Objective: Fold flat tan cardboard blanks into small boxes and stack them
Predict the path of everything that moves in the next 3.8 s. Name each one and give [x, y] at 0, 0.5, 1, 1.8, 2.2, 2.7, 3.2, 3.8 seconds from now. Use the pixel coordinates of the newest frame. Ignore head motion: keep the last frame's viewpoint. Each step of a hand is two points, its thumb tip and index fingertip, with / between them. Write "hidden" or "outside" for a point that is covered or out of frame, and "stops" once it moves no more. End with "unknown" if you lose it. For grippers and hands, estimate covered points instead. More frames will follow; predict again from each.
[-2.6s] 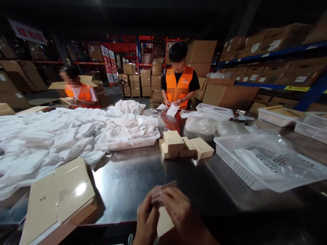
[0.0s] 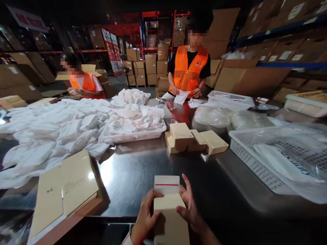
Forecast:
small tan cardboard box: [170, 218] [169, 220] [169, 218] [169, 225] stops
left hand: [159, 210]/[162, 199] [156, 211]/[161, 198] [156, 210]/[158, 201] [156, 216]/[155, 196] [158, 220]/[163, 211] [157, 219]/[161, 211] [158, 218]/[160, 212] [161, 220]/[162, 219]
right hand: [180, 205]/[181, 175] [180, 210]/[177, 185] [179, 205]/[177, 202] [183, 215]/[176, 199] [183, 222]/[171, 207] [183, 228]/[171, 199] [181, 226]/[168, 205] [174, 218]/[163, 220]

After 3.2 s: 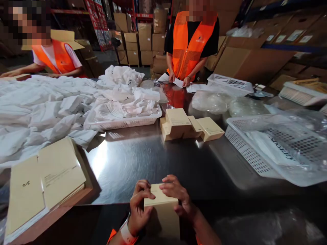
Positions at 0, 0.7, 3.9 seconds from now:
small tan cardboard box: [162, 212] [163, 211] [167, 185]
left hand: [152, 208]/[155, 200] [155, 210]/[156, 207] [149, 181]/[154, 179]
right hand: [175, 214]/[162, 193] [168, 204]/[158, 207] [177, 172]/[183, 156]

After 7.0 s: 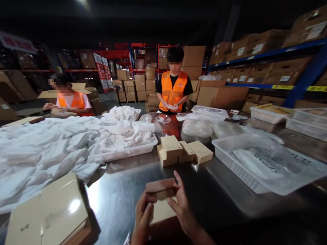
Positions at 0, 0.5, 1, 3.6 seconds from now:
small tan cardboard box: [163, 208] [157, 204] [157, 203] [165, 145]
left hand: [151, 202]/[152, 205] [154, 232]/[154, 200] [158, 212]/[159, 203] [164, 151]/[160, 150]
right hand: [167, 194]/[172, 172] [171, 224]/[162, 188] [167, 224]/[158, 201] [198, 150]/[199, 150]

